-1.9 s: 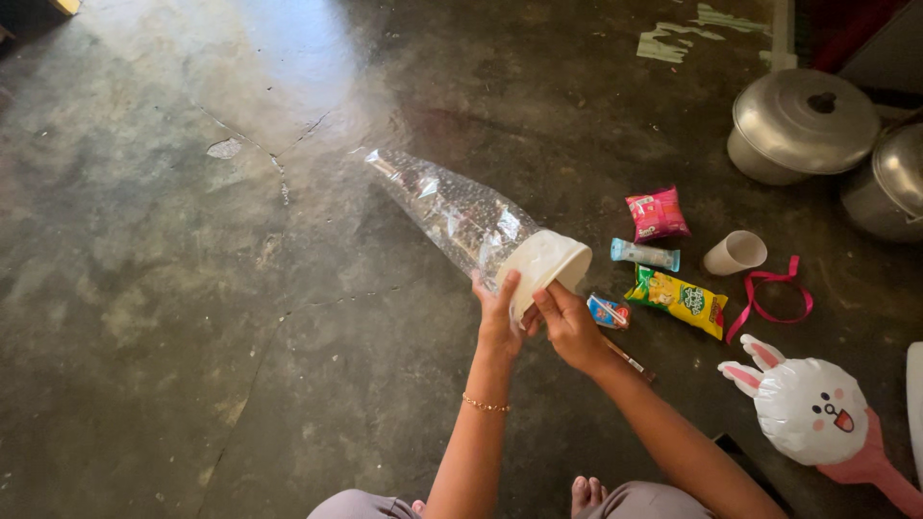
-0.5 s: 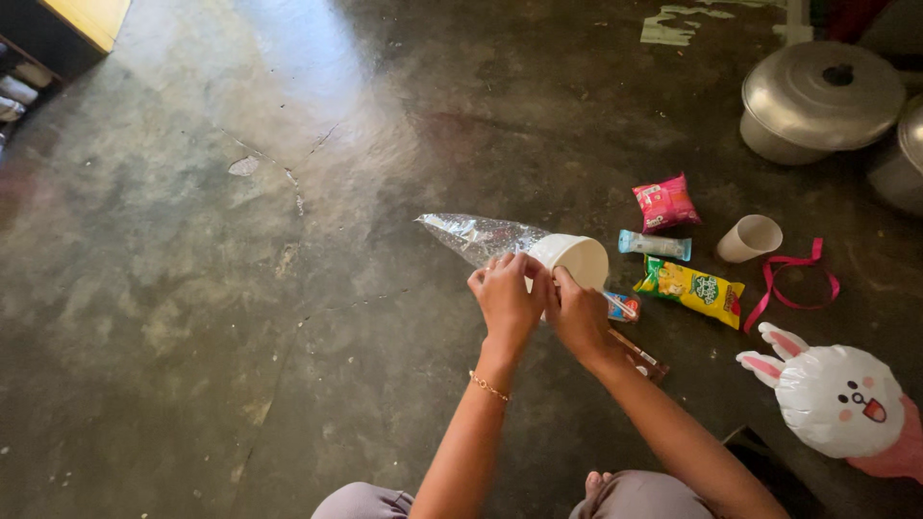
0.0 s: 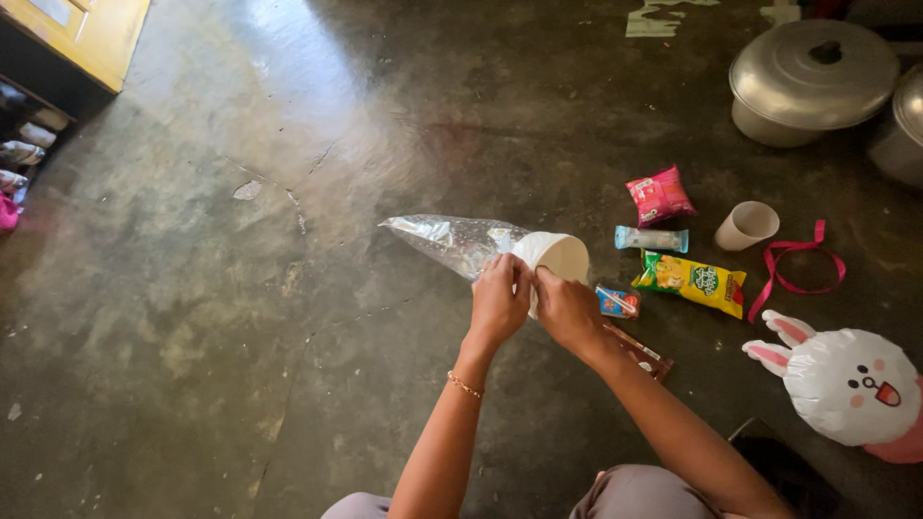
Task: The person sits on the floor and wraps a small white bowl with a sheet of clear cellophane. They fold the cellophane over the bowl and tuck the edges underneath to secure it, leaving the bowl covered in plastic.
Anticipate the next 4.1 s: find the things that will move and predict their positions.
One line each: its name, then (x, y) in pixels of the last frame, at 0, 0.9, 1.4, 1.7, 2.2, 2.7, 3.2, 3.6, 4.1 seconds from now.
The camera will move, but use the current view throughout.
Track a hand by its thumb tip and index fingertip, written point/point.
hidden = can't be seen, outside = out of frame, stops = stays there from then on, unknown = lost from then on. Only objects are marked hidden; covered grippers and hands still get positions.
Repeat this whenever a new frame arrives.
small white bowl: (554, 262) (566, 253) (565, 285) (555, 288) (551, 304) (552, 297) (560, 307) (553, 307) (552, 305)
clear dotted cellophane bag: (467, 244) (502, 215) (542, 233) (544, 225) (529, 250) (526, 213) (525, 224) (510, 238) (513, 231)
left hand: (526, 272)/(520, 274) (522, 265)/(518, 266) (522, 271)/(517, 271) (538, 271)/(523, 256) (524, 266)/(520, 268) (531, 274)/(526, 273) (545, 277)/(542, 277) (534, 274)/(532, 278) (531, 275)/(529, 278)
right hand: (535, 278)/(539, 286) (533, 273)/(531, 262) (577, 242)/(568, 228) (578, 252)/(571, 241) (562, 260)/(567, 263) (574, 261)/(581, 266) (570, 275)/(586, 269) (580, 281)/(579, 271) (571, 280)/(574, 268)

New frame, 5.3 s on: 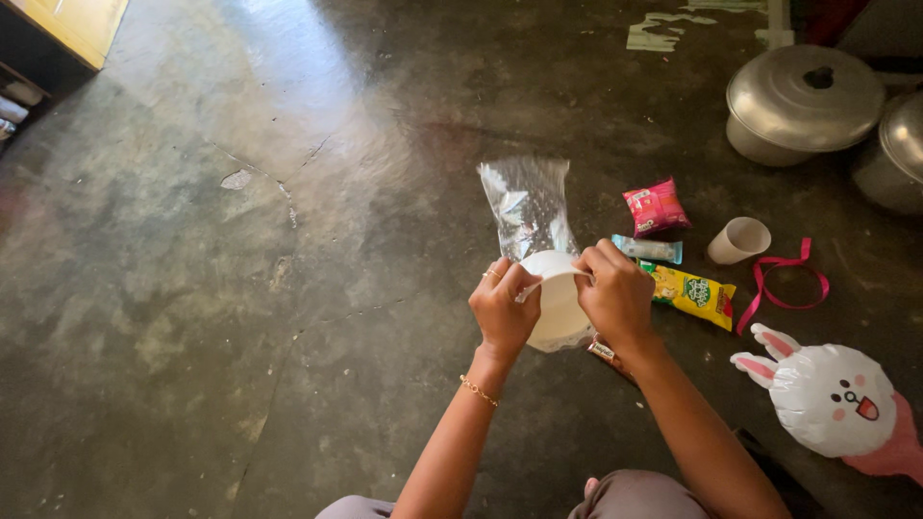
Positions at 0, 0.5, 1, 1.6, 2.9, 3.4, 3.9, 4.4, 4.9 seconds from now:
small white bowl: (555, 300) (564, 307) (560, 303) (551, 311) (538, 299) (537, 303) (543, 313) (545, 309) (550, 316)
clear dotted cellophane bag: (528, 212) (548, 233) (528, 217) (500, 237) (472, 221) (468, 226) (478, 233) (513, 231) (528, 247)
left hand: (539, 277)/(531, 280) (539, 273)/(534, 271) (536, 279)/(527, 278) (528, 279)/(521, 273) (514, 275)/(510, 276) (511, 278)/(509, 280) (522, 284)/(524, 276) (538, 274)/(533, 270) (537, 279)/(537, 272)
right hand: (578, 270)/(582, 270) (572, 269)/(581, 260) (579, 282)/(585, 272) (578, 285)/(579, 280) (556, 278)/(562, 272) (556, 286)/(563, 282) (548, 286)/(551, 277) (565, 281)/(565, 275) (564, 281)/(569, 280)

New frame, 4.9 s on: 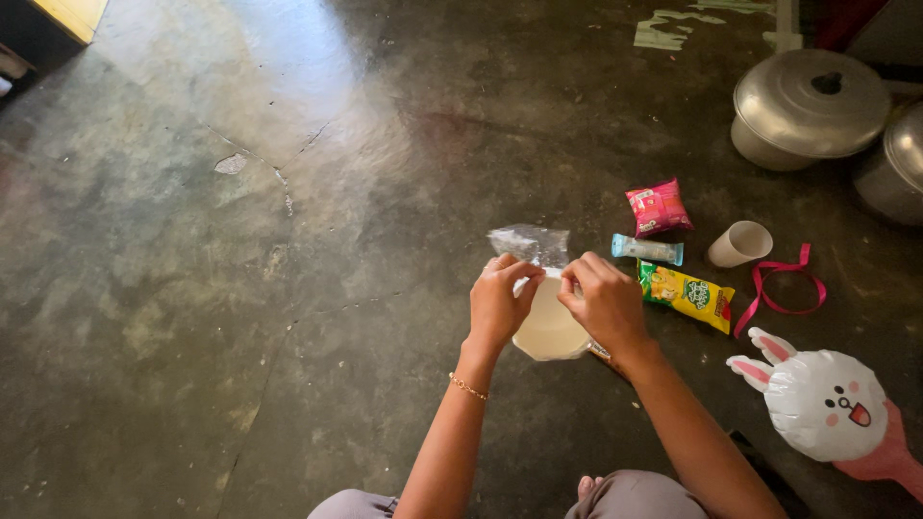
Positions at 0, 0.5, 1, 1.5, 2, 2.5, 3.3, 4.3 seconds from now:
small white bowl: (549, 314) (562, 319) (562, 309) (562, 315) (559, 311) (548, 306) (559, 317) (568, 296)
clear dotted cellophane bag: (531, 245) (554, 245) (547, 227) (535, 235) (515, 233) (492, 228) (496, 245) (527, 195)
left hand: (538, 277)/(539, 270) (543, 277)/(540, 272) (550, 279)/(546, 270) (542, 281)/(535, 283) (547, 279)/(541, 274) (549, 278)/(535, 271) (553, 276)/(544, 273) (569, 281)/(564, 278)
right hand: (565, 280)/(570, 279) (568, 277)/(572, 279) (572, 277)/(565, 265) (573, 276)/(586, 282) (570, 277)/(587, 271) (572, 282)/(572, 274) (564, 279)/(566, 264) (585, 277)/(592, 266)

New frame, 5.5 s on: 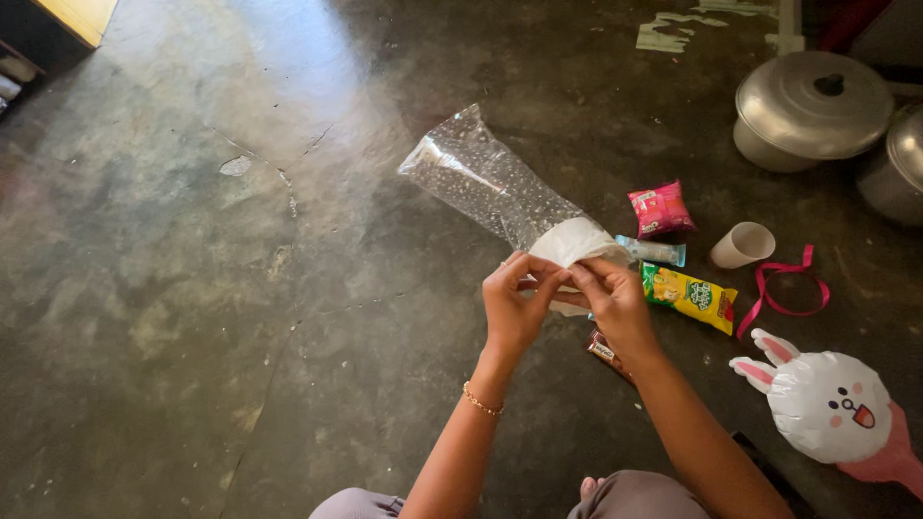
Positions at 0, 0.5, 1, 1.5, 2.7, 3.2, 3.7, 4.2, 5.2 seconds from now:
small white bowl: (574, 262) (573, 263) (567, 265) (522, 246) (552, 260) (553, 264) (560, 284) (555, 283) (545, 290)
clear dotted cellophane bag: (489, 185) (480, 200) (467, 214) (407, 266) (584, 217) (562, 206) (554, 216) (537, 220) (475, 224)
left hand: (566, 271)/(558, 269) (564, 273)/(552, 272) (565, 279)/(555, 274) (583, 283)/(564, 277) (514, 266)/(509, 268) (515, 261)/(505, 270) (525, 273)/(519, 279) (523, 261)/(516, 260) (531, 265)/(527, 256)
right hand: (578, 270)/(564, 263) (572, 270)/(564, 248) (571, 271)/(564, 248) (564, 279)/(547, 248) (559, 264)/(570, 265) (594, 257)/(598, 242) (571, 260)/(569, 233) (575, 251)/(572, 236) (561, 258)/(565, 253)

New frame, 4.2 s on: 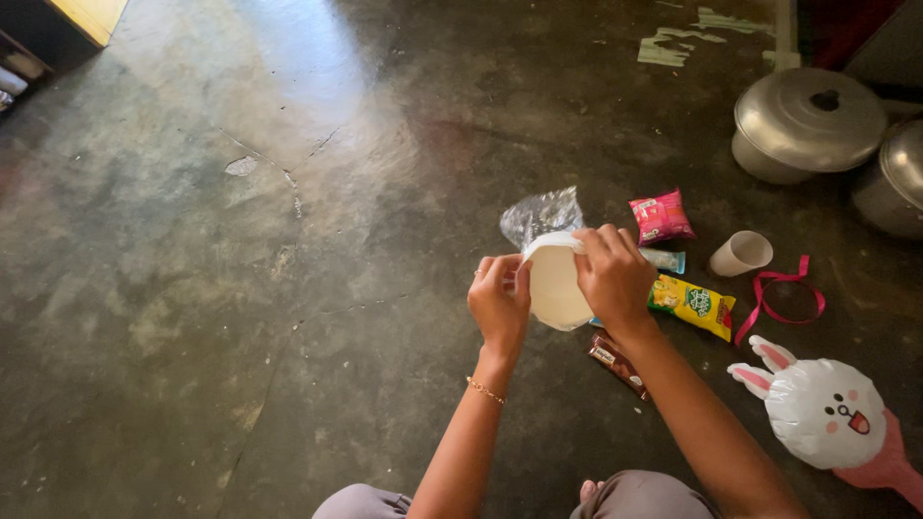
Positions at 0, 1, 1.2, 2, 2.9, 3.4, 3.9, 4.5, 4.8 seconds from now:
small white bowl: (560, 281) (549, 287) (551, 291) (556, 310) (555, 321) (550, 332) (547, 337) (538, 346) (531, 342)
clear dotted cellophane bag: (542, 218) (480, 221) (486, 225) (511, 251) (505, 317) (501, 352) (481, 327) (460, 296) (467, 264)
left hand: (527, 258)/(521, 258) (536, 262)/(532, 253) (533, 263)/(531, 257) (545, 274)/(544, 260) (542, 282)/(542, 270) (538, 293)/(539, 280) (541, 299)/(544, 285) (539, 307)/(544, 297) (545, 314)/(549, 299)
right hand: (579, 249)/(576, 235) (566, 255)/(570, 251) (563, 258)/(569, 253) (570, 267)/(567, 258) (572, 274)/(570, 261) (571, 295)/(561, 277) (565, 299)/(560, 280) (563, 313)/(559, 300) (564, 313)/(566, 306)

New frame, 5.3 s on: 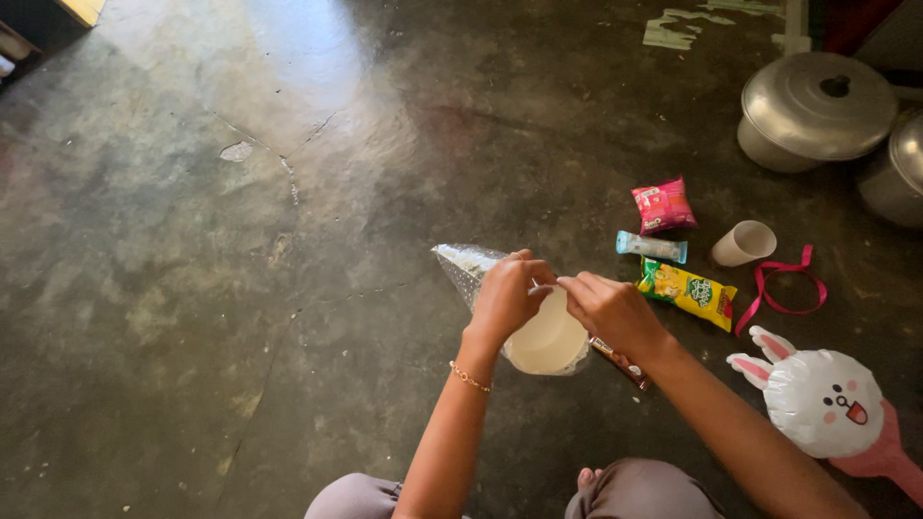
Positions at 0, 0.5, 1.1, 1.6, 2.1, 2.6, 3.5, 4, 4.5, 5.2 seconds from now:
small white bowl: (547, 330) (557, 325) (549, 328) (556, 328) (562, 313) (557, 300) (559, 308) (573, 312) (562, 305) (556, 311)
clear dotted cellophane bag: (470, 270) (465, 285) (475, 270) (508, 253) (501, 250) (496, 226) (516, 233) (526, 251) (524, 243) (550, 259)
left hand: (545, 290)/(548, 281) (537, 289)/(538, 277) (549, 290)/(545, 280) (553, 286)/(549, 279) (555, 274)/(541, 266) (556, 268)/(544, 270) (555, 270)/(541, 264) (564, 266)/(552, 267) (545, 266)/(541, 261) (546, 265)/(538, 258)
right hand: (569, 297)/(566, 284) (568, 286)/(575, 284) (567, 296)/(565, 279) (567, 294)/(569, 284) (571, 277)/(576, 273) (577, 273)/(581, 267) (581, 274)/(590, 270) (583, 270)/(588, 265) (583, 262)/(590, 262) (567, 266)/(575, 265)

